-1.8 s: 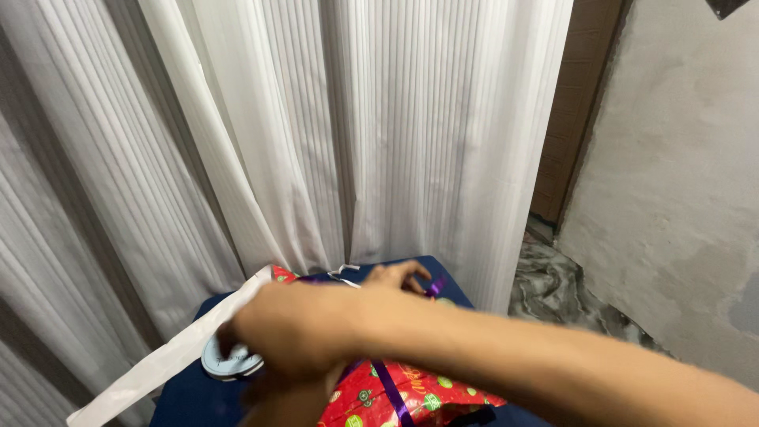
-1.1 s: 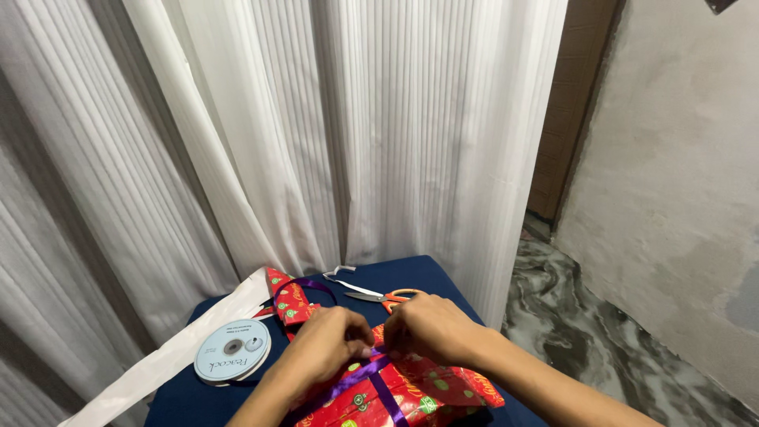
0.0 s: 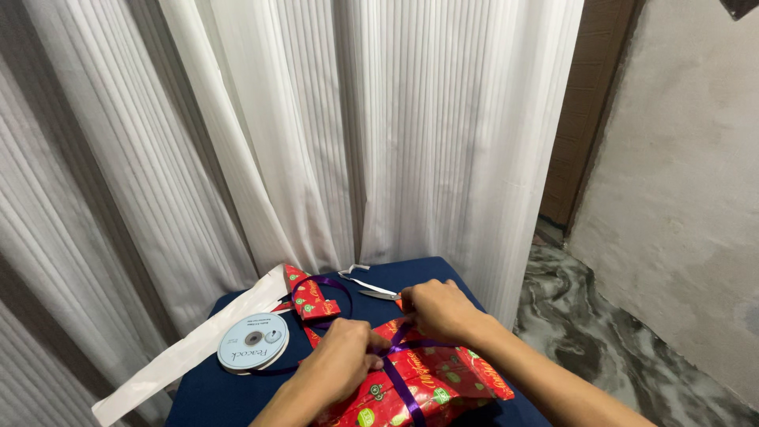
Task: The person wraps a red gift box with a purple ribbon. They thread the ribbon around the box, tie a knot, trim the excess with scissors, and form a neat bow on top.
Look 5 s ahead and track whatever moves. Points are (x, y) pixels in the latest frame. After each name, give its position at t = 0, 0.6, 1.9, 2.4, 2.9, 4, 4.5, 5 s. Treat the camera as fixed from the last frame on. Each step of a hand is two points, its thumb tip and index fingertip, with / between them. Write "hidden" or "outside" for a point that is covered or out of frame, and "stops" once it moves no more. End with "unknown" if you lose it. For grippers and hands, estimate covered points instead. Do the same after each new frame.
red wrapped gift box: (401, 377) (398, 380) (372, 367) stops
purple satin ribbon: (389, 351) (389, 349) (368, 338) (371, 340) (369, 342) (368, 341) (371, 343) (376, 340)
left hand: (378, 363)/(385, 344) (377, 353)/(388, 345) (367, 326)/(355, 320) (372, 336)/(367, 340) (370, 335)/(359, 339) (375, 340)/(357, 334) (378, 340)/(353, 323) (379, 338)/(358, 325)
right hand: (409, 322)/(411, 314) (398, 309)/(397, 309) (373, 348)/(385, 334) (380, 341)/(383, 330) (393, 423)/(379, 415) (381, 415)/(379, 396) (388, 399)/(388, 359) (384, 370)/(401, 357)

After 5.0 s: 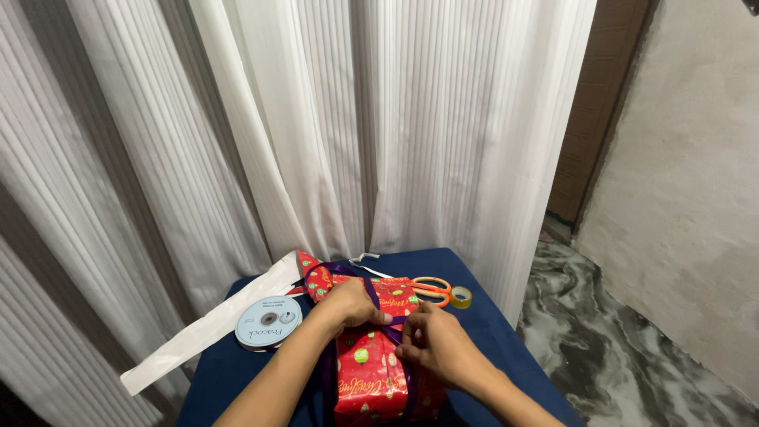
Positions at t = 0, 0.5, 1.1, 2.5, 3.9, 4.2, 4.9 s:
purple satin ribbon: (387, 324) (386, 320) (380, 319) (375, 300) (383, 304) (380, 302) (374, 303)
left hand: (389, 323)/(369, 310) (374, 315)/(376, 310) (353, 311)/(350, 305) (366, 281)/(365, 276) (379, 291)/(377, 302) (380, 285)/(379, 300) (383, 278)/(380, 251)
right hand: (394, 351)/(411, 339) (405, 325)/(411, 320) (407, 324)/(414, 328) (388, 285)/(379, 275) (396, 301)/(393, 299) (387, 299)/(393, 298) (362, 332)/(371, 320)

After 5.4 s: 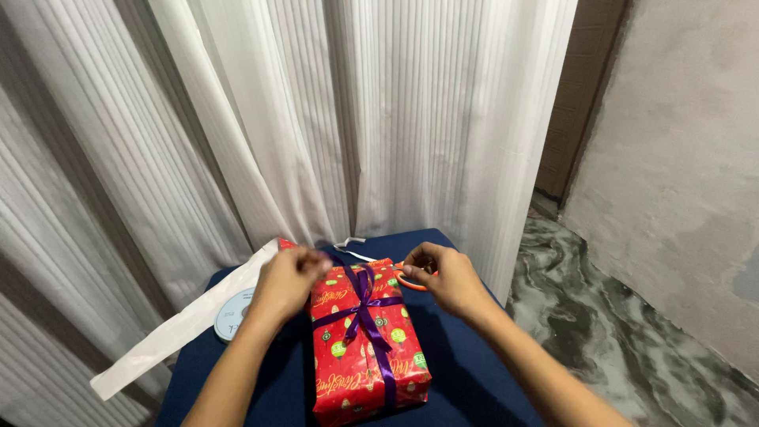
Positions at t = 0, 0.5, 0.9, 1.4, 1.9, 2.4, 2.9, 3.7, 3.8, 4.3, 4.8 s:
red wrapped gift box: (366, 339) (366, 339) (366, 339) (364, 335) (372, 337) (377, 337) (379, 337) (386, 307) (385, 296) (383, 241) (373, 277)
purple satin ribbon: (363, 307) (365, 306) (365, 304) (358, 309) (358, 309) (376, 324) (365, 314) (384, 301) (381, 287) (381, 227) (385, 289)
left hand: (330, 269)/(326, 269) (342, 315)/(326, 315) (330, 308)/(314, 296) (341, 386)/(314, 374) (300, 343)/(261, 323) (410, 396)/(399, 295) (283, 299)/(278, 320) (301, 296)/(319, 287) (289, 283)/(316, 282) (253, 231)/(308, 219) (246, 294)/(298, 260)
right hand: (403, 268)/(408, 266) (377, 281)/(382, 283) (392, 268)/(403, 280) (404, 242)/(393, 251) (460, 311)/(464, 326) (447, 334)/(456, 341) (458, 327)/(457, 347) (466, 309)/(448, 291) (471, 297)/(449, 280) (492, 239)/(463, 222) (479, 220)/(463, 201)

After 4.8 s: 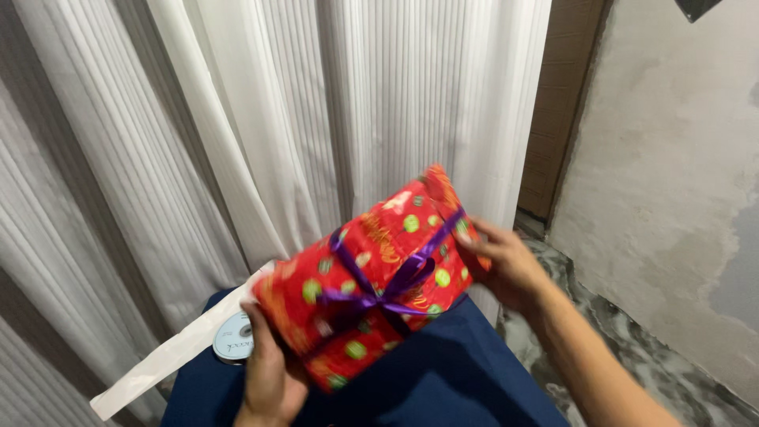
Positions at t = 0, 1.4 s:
red wrapped gift box: (368, 282) (387, 280)
purple satin ribbon: (377, 301) (389, 314)
left hand: (249, 304)/(296, 273) (309, 324)/(336, 304)
right hand: (463, 236)/(448, 219) (411, 340)/(424, 278)

